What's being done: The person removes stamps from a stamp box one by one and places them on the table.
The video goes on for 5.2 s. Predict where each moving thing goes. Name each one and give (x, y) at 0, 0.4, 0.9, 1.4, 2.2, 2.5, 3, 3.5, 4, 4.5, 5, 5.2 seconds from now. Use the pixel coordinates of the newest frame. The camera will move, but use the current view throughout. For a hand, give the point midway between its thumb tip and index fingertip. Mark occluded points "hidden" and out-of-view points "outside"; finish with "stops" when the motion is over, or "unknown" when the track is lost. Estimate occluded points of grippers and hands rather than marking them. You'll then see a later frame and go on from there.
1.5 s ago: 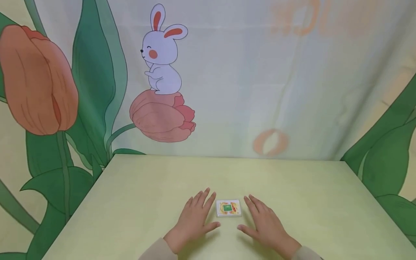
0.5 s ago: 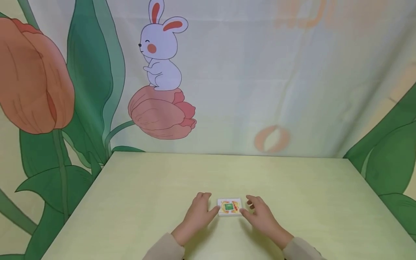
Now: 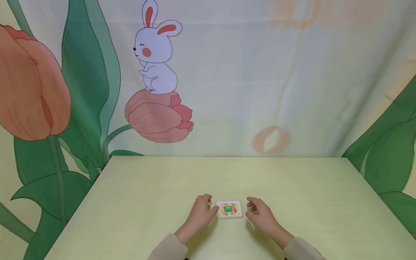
left hand: (210, 194) (211, 196) (214, 201) stops
right hand: (239, 197) (236, 198) (232, 199) (230, 200) stops

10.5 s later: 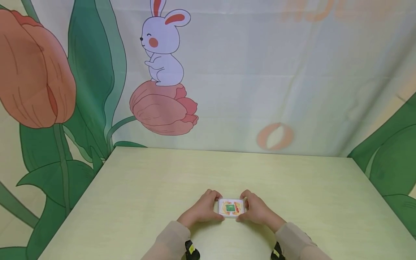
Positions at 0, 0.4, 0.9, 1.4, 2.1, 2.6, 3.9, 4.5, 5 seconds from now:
right hand: (231, 201) (227, 202) (223, 202) stops

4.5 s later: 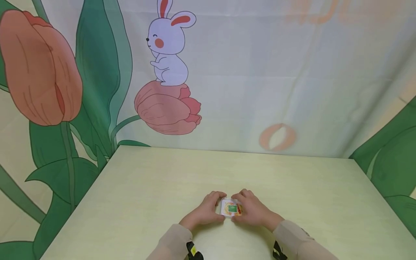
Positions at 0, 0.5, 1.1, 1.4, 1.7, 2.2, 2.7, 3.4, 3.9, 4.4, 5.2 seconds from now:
clear plastic box lid: (233, 207) (233, 206) (234, 206) (235, 206) (236, 206) (238, 205) (241, 204) (246, 202) (251, 200) (252, 200) (253, 198)
right hand: (225, 199) (225, 199) (226, 199) (228, 199) (229, 199) (231, 199) (233, 197) (238, 195) (241, 193) (243, 192) (244, 190)

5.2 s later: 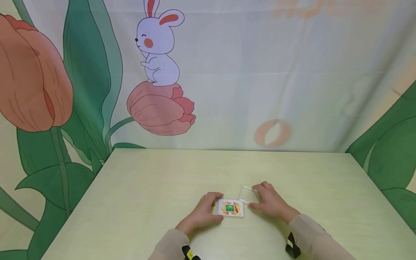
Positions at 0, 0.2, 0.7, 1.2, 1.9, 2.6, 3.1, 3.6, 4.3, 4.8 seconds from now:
right hand: (241, 189) (241, 189) (241, 189) (241, 189) (241, 188) (244, 183) (242, 185) (238, 187) (232, 192) (229, 194)

